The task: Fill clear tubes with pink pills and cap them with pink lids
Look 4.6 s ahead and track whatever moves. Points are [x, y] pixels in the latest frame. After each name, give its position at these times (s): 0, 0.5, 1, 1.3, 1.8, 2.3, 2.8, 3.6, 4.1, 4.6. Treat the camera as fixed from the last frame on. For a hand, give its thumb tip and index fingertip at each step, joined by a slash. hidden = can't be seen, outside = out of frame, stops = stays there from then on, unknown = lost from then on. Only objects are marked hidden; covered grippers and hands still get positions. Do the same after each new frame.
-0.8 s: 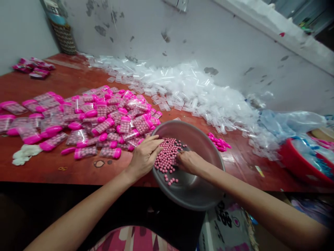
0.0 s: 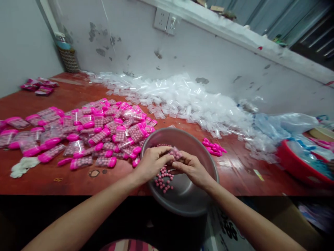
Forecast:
clear plastic tube: [175, 154] [184, 164] [177, 160] [177, 159] [182, 164] [174, 172] [176, 164] [176, 165] [151, 133] [139, 125]
pink lid: hidden hidden hidden [212, 148] [190, 162] [181, 171] [190, 166] [183, 164] [160, 130] [144, 121]
left hand: [174, 155]/[181, 153] [188, 166]/[189, 160] [178, 160]/[178, 155] [177, 160]/[177, 154] [185, 166]/[192, 162] [178, 172]/[183, 172] [181, 162]/[186, 158] [178, 163]/[183, 157] [155, 132]/[156, 125] [138, 128]/[138, 119]
right hand: [174, 164]/[170, 158] [192, 169]/[186, 162] [214, 151]/[211, 149] [213, 150]/[211, 149] [193, 166]/[189, 158] [184, 177]/[180, 171] [206, 172]/[197, 161] [184, 158]/[180, 150] [179, 122]/[175, 120] [174, 126]/[171, 124]

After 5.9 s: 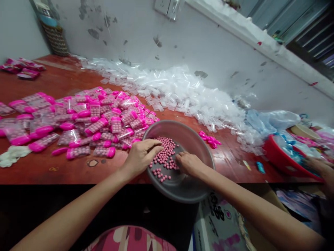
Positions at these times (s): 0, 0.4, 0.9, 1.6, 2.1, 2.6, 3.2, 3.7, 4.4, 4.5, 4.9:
clear plastic tube: [176, 160] [158, 161] [177, 148] [180, 150] [179, 150] [183, 150] [185, 157] [181, 158] [182, 160] [180, 160] [145, 112]
pink lid: hidden hidden hidden hidden [205, 135] [186, 145] [193, 155] [187, 156] [190, 159] [188, 158] [152, 111]
left hand: [161, 147]/[165, 145] [158, 147]/[163, 145] [175, 151]/[181, 147] [180, 150]/[180, 150] [181, 149]/[179, 147] [186, 149]/[186, 147] [187, 158]/[193, 158] [184, 156]/[188, 155] [184, 158]/[191, 154] [183, 157]/[191, 155] [147, 114]/[147, 106]
right hand: [182, 165]/[178, 162] [157, 167]/[156, 158] [175, 156]/[174, 149] [218, 143]/[215, 143] [204, 137]/[204, 137] [187, 153]/[180, 140] [194, 160]/[192, 152] [188, 163]/[186, 155] [194, 158]/[186, 151] [193, 157]/[185, 150] [171, 111]/[169, 111]

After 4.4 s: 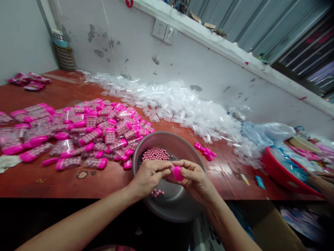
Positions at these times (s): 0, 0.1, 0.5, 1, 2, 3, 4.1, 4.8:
clear plastic tube: [169, 174] [168, 174] [137, 125] hidden hidden hidden hidden hidden
pink lid: [177, 173] [176, 172] [144, 123] hidden hidden hidden hidden hidden
clear plastic tube: hidden hidden hidden hidden [187, 171] [152, 163] [169, 160] [175, 161]
clear plastic tube: hidden hidden hidden hidden [157, 139] [149, 119] stops
left hand: [172, 171]/[180, 168] [172, 171]/[180, 169] [139, 127]/[139, 119] [136, 138]/[136, 127] [163, 139]/[161, 139] [132, 132]/[132, 125] [172, 158]/[170, 155] [176, 163]/[176, 160]
right hand: [181, 172]/[174, 164] [180, 171]/[174, 164] [164, 123]/[163, 123] unknown

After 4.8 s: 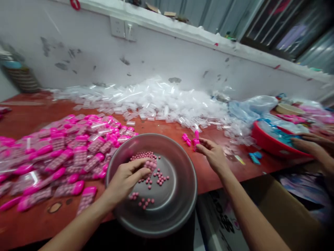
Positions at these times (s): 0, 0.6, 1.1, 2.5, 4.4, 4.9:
clear plastic tube: [150, 166] [142, 181] [147, 182] hidden hidden hidden
pink lid: [196, 139] [151, 174] [156, 182] hidden hidden hidden
left hand: [150, 169]/[153, 165] [145, 182]/[153, 183] [152, 186]/[155, 192] [79, 168]/[83, 165] unknown
right hand: [195, 145]/[195, 140] [155, 185]/[156, 183] [160, 189]/[144, 165] [142, 198]/[136, 185] [181, 123]/[184, 123] [182, 127]/[181, 129]

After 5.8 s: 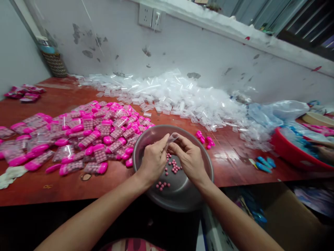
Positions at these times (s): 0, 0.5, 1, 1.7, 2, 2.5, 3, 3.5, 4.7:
clear plastic tube: [173, 139] [161, 152] [154, 161] [160, 150] [160, 151] [161, 150] [163, 151] [163, 149] [163, 160]
pink lid: hidden hidden hidden hidden hidden hidden [200, 134] [197, 132] [170, 157]
left hand: [167, 146]/[171, 134] [151, 158]/[155, 150] [145, 153]/[150, 147] [159, 152]/[166, 142] [163, 151]/[165, 146] [163, 149]/[165, 147] [165, 151]/[165, 148] [166, 147]/[168, 145] [167, 160]/[174, 160]

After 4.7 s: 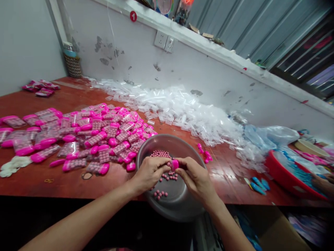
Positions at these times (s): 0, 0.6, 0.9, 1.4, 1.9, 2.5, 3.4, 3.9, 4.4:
pink lid: [175, 165] [175, 169] [180, 163] [178, 171] hidden hidden hidden hidden hidden
clear plastic tube: hidden hidden hidden hidden hidden [148, 114] [181, 181] [157, 163] [163, 154]
left hand: [172, 166]/[178, 168] [172, 170]/[175, 174] [171, 162]/[177, 158] [174, 172]/[180, 176] [134, 127]/[134, 117] [135, 134]/[133, 123] [161, 157]/[164, 158] [153, 153]/[156, 154] [156, 152]/[157, 141]
right hand: [179, 171]/[174, 163] [180, 176]/[174, 168] [193, 171]/[188, 160] [179, 166]/[174, 162] [156, 124]/[156, 123] [148, 117]/[148, 113] [186, 184]/[185, 181] [156, 165]/[157, 162] [162, 160]/[161, 151]

